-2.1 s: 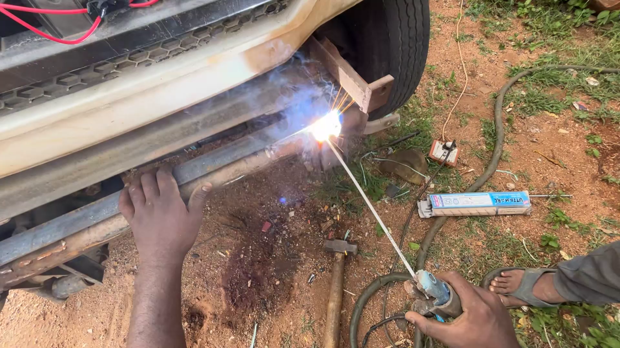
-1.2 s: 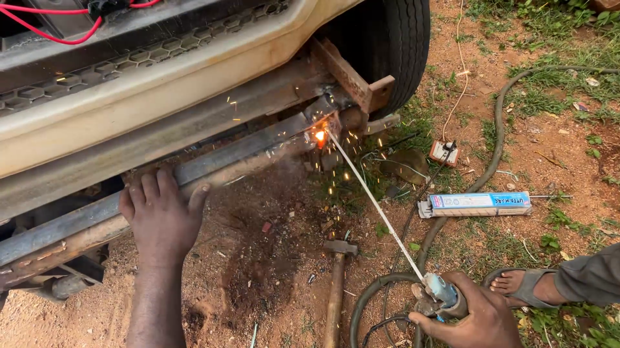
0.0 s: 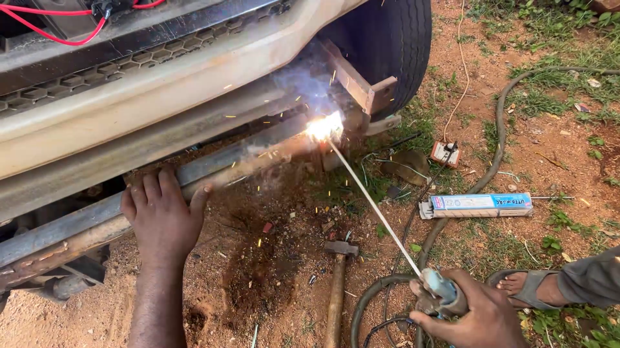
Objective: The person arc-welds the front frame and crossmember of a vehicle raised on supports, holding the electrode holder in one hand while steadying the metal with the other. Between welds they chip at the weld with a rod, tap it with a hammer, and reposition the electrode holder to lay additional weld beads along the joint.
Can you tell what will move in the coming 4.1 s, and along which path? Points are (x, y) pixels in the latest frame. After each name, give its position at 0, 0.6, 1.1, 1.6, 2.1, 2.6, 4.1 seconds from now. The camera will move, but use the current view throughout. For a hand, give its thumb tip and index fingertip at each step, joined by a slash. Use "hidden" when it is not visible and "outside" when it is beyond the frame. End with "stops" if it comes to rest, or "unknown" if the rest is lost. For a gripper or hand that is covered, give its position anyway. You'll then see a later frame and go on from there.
blue-tipped electrode holder with electrode: (446, 294) (445, 288) (445, 285) (444, 284) (442, 283) (456, 287) (461, 275)
right hand: (413, 314)/(438, 270) (414, 314)/(441, 266) (419, 312)/(444, 266) (418, 312)/(439, 266) (412, 308)/(438, 267) (429, 313)/(458, 264) (450, 303)/(464, 242)

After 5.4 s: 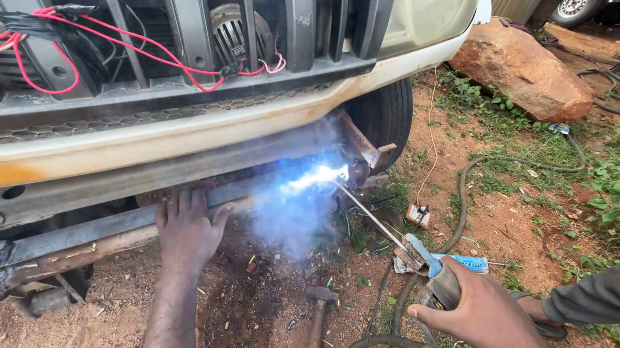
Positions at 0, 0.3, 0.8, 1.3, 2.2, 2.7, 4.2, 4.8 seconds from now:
blue-tipped electrode holder with electrode: (438, 278) (438, 277) (445, 289) (433, 273) (431, 270) (430, 268) (424, 270) (439, 282)
right hand: (413, 312)/(437, 272) (412, 310)/(438, 271) (426, 321)/(445, 270) (404, 305)/(428, 277) (405, 302)/(429, 274) (403, 299)/(424, 269) (395, 300)/(418, 276) (411, 312)/(432, 272)

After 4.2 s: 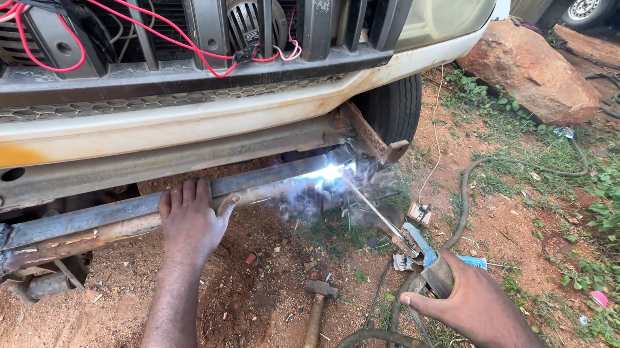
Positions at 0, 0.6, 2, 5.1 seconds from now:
blue-tipped electrode holder with electrode: (434, 270) (449, 285) (453, 285) (360, 320)
left hand: (233, 199)/(201, 176) (233, 201)/(200, 182) (235, 199)/(203, 179) outside
right hand: (404, 299)/(427, 276) (418, 311)/(440, 273) (418, 312)/(438, 274) (314, 329)/(310, 327)

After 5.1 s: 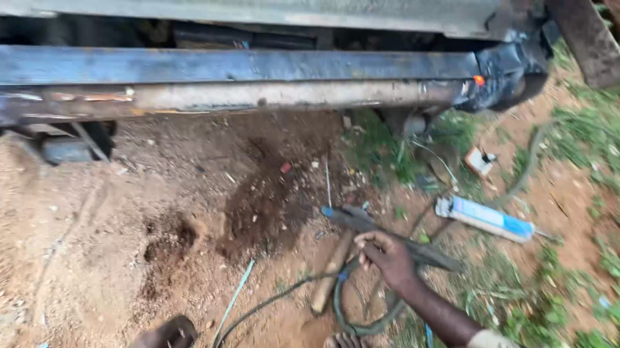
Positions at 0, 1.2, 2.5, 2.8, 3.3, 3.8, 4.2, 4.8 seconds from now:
blue-tipped electrode holder with electrode: (387, 240) (369, 214) (369, 214) (369, 214) (369, 214) (369, 214) (350, 234) (377, 216)
thin metal rod: hidden hidden (190, 105) (172, 82) (147, 71) (145, 83) (184, 93) (185, 70)
left hand: (186, 325)/(181, 323) (263, 282)/(254, 286) (167, 102)/(187, 100) (220, 86)/(243, 98) (274, 101)/(265, 65) (267, 105)/(265, 78) (279, 118)/(285, 92) (285, 78)/(272, 72)
right hand: (361, 241)/(355, 238) (597, 341)/(577, 318) (236, 122)/(230, 111) (254, 97)/(264, 89) (289, 73)/(299, 77) (312, 96)/(320, 95) (358, 259)/(360, 230) (399, 250)/(401, 222)

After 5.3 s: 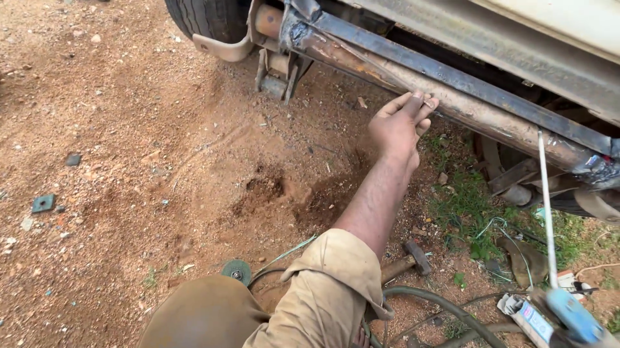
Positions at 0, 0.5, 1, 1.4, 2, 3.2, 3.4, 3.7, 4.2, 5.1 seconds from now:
blue-tipped electrode holder with electrode: (462, 259) (529, 218) (433, 183) (434, 179) (404, 163) (430, 164) (434, 169) (442, 171) (442, 168) (442, 178)
left hand: (416, 97)/(416, 92) (417, 98)/(412, 95) (411, 91)/(405, 91) (410, 93)/(406, 92) (408, 90)/(405, 90) (422, 86)/(420, 85) (421, 87)/(417, 87) (417, 91)/(415, 92) (422, 90)/(418, 91) (422, 90)/(432, 97)

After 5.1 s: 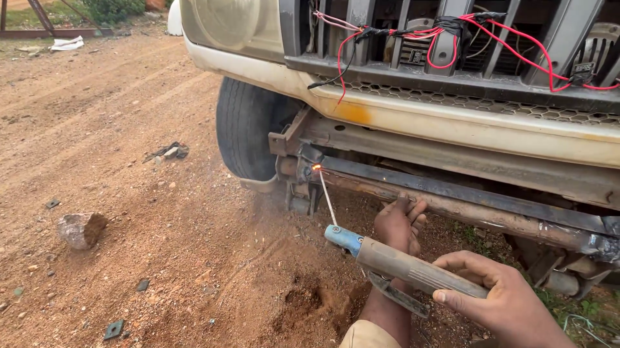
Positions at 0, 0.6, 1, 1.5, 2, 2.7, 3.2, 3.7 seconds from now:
blue-tipped electrode holder with electrode: (402, 265) (413, 264) (414, 265) (419, 267) (416, 267) stops
thin metal rod: (368, 186) (366, 184) (369, 186) (376, 186) (375, 187) (376, 189) (377, 190) (383, 192)
left hand: (400, 194)/(411, 197) (401, 193)/(408, 198) (407, 194)/(413, 197) (410, 191)/(417, 197) (407, 193)/(415, 197) (412, 196)/(420, 205) (410, 199)/(417, 211) (405, 203)/(409, 218)
right hand: (435, 294)/(440, 273) (449, 297)/(456, 274) (449, 297)/(457, 274) (457, 301)/(462, 277) (452, 298)/(458, 275) (452, 296)/(461, 275) (449, 294)/(461, 275) (449, 292)/(456, 274)

